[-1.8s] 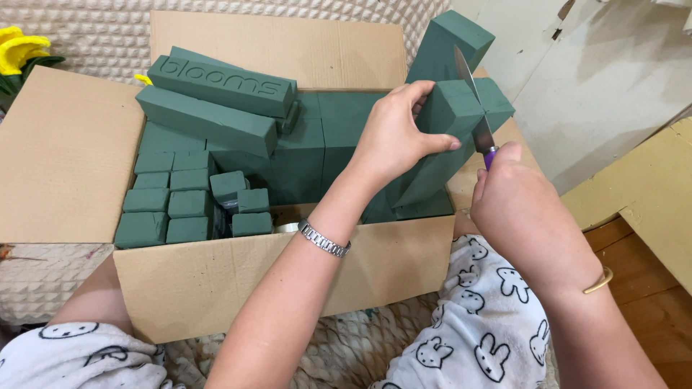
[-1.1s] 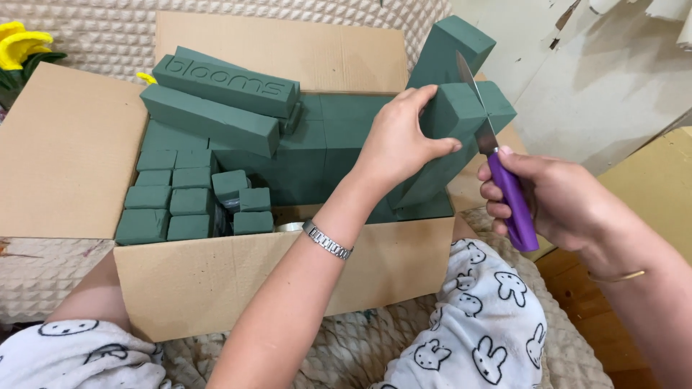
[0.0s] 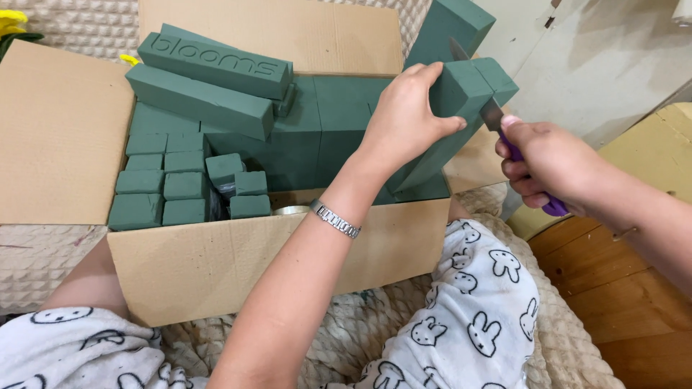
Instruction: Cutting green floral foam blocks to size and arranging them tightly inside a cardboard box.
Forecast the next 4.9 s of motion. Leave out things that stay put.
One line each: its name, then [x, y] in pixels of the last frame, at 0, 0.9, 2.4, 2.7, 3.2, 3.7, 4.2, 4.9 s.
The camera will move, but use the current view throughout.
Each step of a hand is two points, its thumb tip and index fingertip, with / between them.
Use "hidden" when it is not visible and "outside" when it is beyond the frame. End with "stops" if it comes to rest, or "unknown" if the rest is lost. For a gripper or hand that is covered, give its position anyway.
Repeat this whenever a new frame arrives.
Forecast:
purple-handled knife: [500, 124] [471, 151] [432, 204] [423, 202] [412, 196] [414, 175] [412, 162] [413, 168]
plain green foam half-block: [454, 121] [454, 121] [441, 119] [441, 117] [430, 108] [356, 86] [325, 96] [343, 104]
left hand: [464, 122]/[438, 62] [461, 125]/[434, 65] [446, 131]/[423, 74] [443, 124]/[421, 75] [452, 114]/[403, 58] [342, 45]/[316, 39] [287, 55]/[285, 68] [300, 64]/[297, 77]
right hand: [505, 114]/[508, 154] [474, 141]/[479, 176] [427, 182]/[429, 207] [421, 186]/[423, 211] [415, 189]/[416, 214] [419, 180]/[433, 207] [419, 168]/[435, 197] [421, 177]/[436, 199]

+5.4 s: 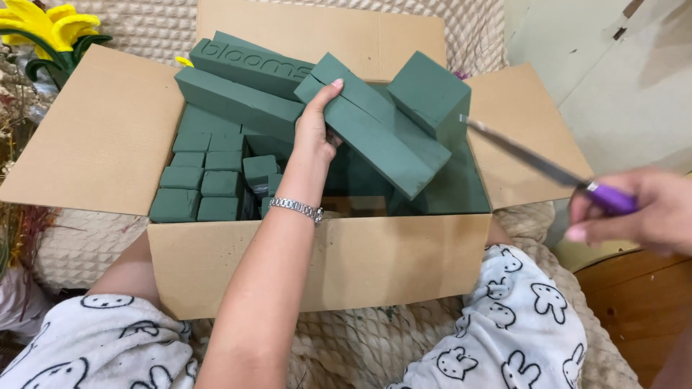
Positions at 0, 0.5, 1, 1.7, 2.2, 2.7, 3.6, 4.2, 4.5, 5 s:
purple-handled knife: [568, 179] [515, 30] [593, 42] [569, 13] [633, 51] [586, 128] [573, 127] [568, 131] [564, 133] [560, 142]
plain green foam half-block: [373, 125] [362, 86] [182, 97] [191, 124] stops
embossed green foam half-block: [432, 97] [467, 85] [505, 86] [477, 90] [524, 124] [526, 132] [529, 135] [528, 139] stops
left hand: [341, 82]/[332, 91] [323, 40]/[315, 60] [141, 54]/[138, 68] [332, 72]/[289, 12] [506, 144]/[487, 104] [512, 152]/[497, 102] [511, 156]/[490, 111] [510, 160]/[489, 109] [510, 161]/[489, 113] [511, 164]/[490, 115]
right hand: [573, 239]/[579, 236] [488, 76]/[529, 73] [553, 74]/[585, 48] [518, 82]/outside [630, 56]/[601, 58] [592, 142]/[572, 159] [571, 140]/[579, 171] [568, 142]/[576, 182] [566, 147]/[571, 184] [559, 153]/[564, 188]

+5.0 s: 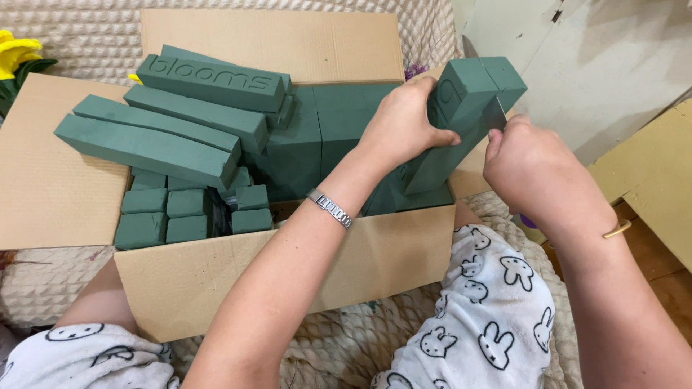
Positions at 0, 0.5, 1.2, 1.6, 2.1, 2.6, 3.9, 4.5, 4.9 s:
purple-handled knife: [497, 119] [491, 127] [464, 160] [450, 178] [438, 190] [435, 190] [429, 160] stops
embossed green foam half-block: [464, 122] [466, 122] [473, 121] [475, 117] [476, 114] [474, 114] [388, 100] [384, 108] [384, 108]
left hand: [461, 145]/[437, 101] [461, 143]/[441, 107] [463, 146]/[442, 114] [464, 145]/[445, 112] [460, 139]/[446, 101] [481, 131]/[447, 83] [390, 68]/[365, 79] [374, 78]/[367, 89] [374, 79]/[366, 88]
right hand: [498, 130]/[507, 162] [491, 139]/[499, 161] [463, 172]/[476, 184] [450, 189]/[461, 196] [438, 200]/[448, 201] [435, 202]/[446, 206] [425, 172]/[437, 180] [423, 166]/[436, 173] [422, 172]/[436, 177]

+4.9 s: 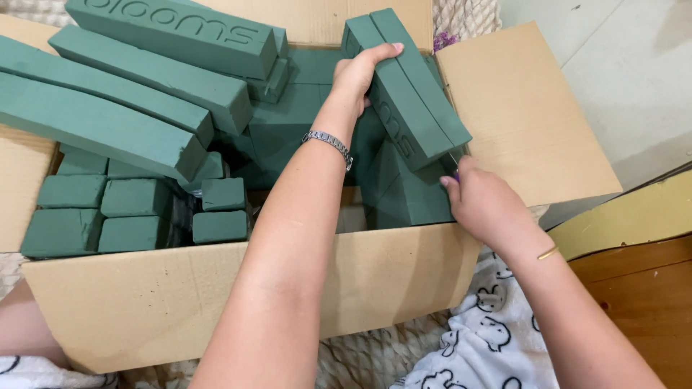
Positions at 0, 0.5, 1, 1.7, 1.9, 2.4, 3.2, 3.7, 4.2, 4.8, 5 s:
purple-handled knife: [454, 164] [456, 160] [451, 162] [453, 170] [454, 179] [454, 166] [440, 156] [444, 160] [516, 235] [533, 245] [530, 244]
embossed green foam half-block: [408, 89] [414, 92] [415, 93] [417, 92] [418, 97] [417, 96] [415, 93] [396, 79] outside [378, 16] [370, 15]
left hand: [400, 47]/[385, 59] [399, 48]/[385, 60] [398, 50]/[384, 61] [396, 48]/[382, 60] [399, 51]/[384, 62] [390, 45]/[384, 57] [385, 38]/[377, 59] [369, 29]/[372, 47] outside [370, 50]/outside [372, 50]/outside
right hand: [447, 179]/[464, 188] [451, 172]/[467, 180] [445, 175]/[459, 185] [446, 176]/[460, 156] [459, 188]/[449, 167] [461, 197]/[458, 169] [439, 192]/[443, 165] [448, 200]/[454, 172] [498, 259]/[527, 240] [516, 272]/[548, 249] [515, 272]/[546, 248]

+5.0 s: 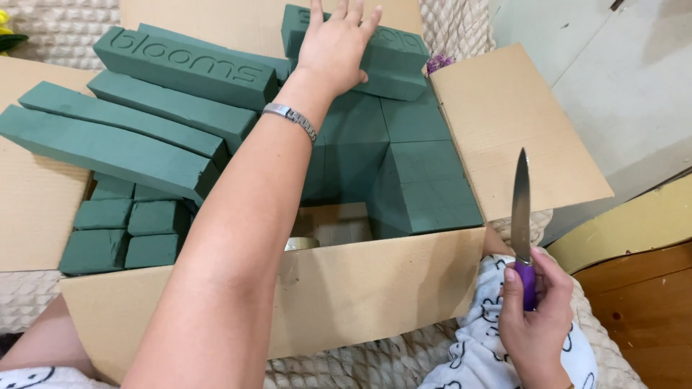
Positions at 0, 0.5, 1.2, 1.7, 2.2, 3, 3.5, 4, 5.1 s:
purple-handled knife: [522, 249] [538, 250] [547, 241] [523, 197] [518, 114] [519, 132] [638, 195] outside [579, 135]
embossed green foam half-block: [357, 52] [341, 49] stops
full green foam brick: [430, 205] [430, 205] [414, 208] [395, 210] [346, 143] [370, 71] [490, 112] [486, 134] [490, 143]
left hand: [367, 77]/[375, 9] [409, 118]/[393, 102] [403, 245]/[400, 190] [371, 239]/[381, 178] [318, 140]/[266, 8] [338, 3]/outside [494, 74]/outside [492, 135]/[482, 45] [494, 152]/[458, 34]
right hand: [510, 276]/[537, 252] [523, 276]/[554, 254] [546, 291]/[558, 239] [549, 218]/[538, 193] [582, 88]/[591, 57] [581, 98]/[575, 57] unknown

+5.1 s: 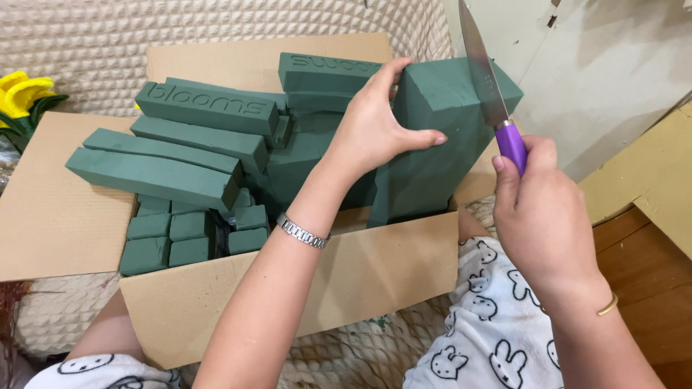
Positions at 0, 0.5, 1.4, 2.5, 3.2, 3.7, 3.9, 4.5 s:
purple-handled knife: [502, 121] [499, 123] [507, 134] [503, 136] [506, 128] [496, 127] [493, 131] [489, 129]
full green foam brick: [446, 135] [445, 133] [445, 139] [460, 133] [457, 136] [445, 137] stops
left hand: [445, 139]/[410, 61] [446, 146]/[398, 57] [452, 150]/[414, 72] [460, 143]/[425, 66] [458, 135]/[424, 57] [449, 137]/[411, 62] [450, 138]/[411, 62] [453, 132]/[414, 57]
right hand: [503, 157]/[519, 154] [504, 158]/[523, 178] [504, 126]/[509, 183] [509, 119]/[492, 171] [506, 108]/[500, 157] [493, 103]/[499, 152] [491, 106]/[498, 154] [485, 109]/[493, 155]

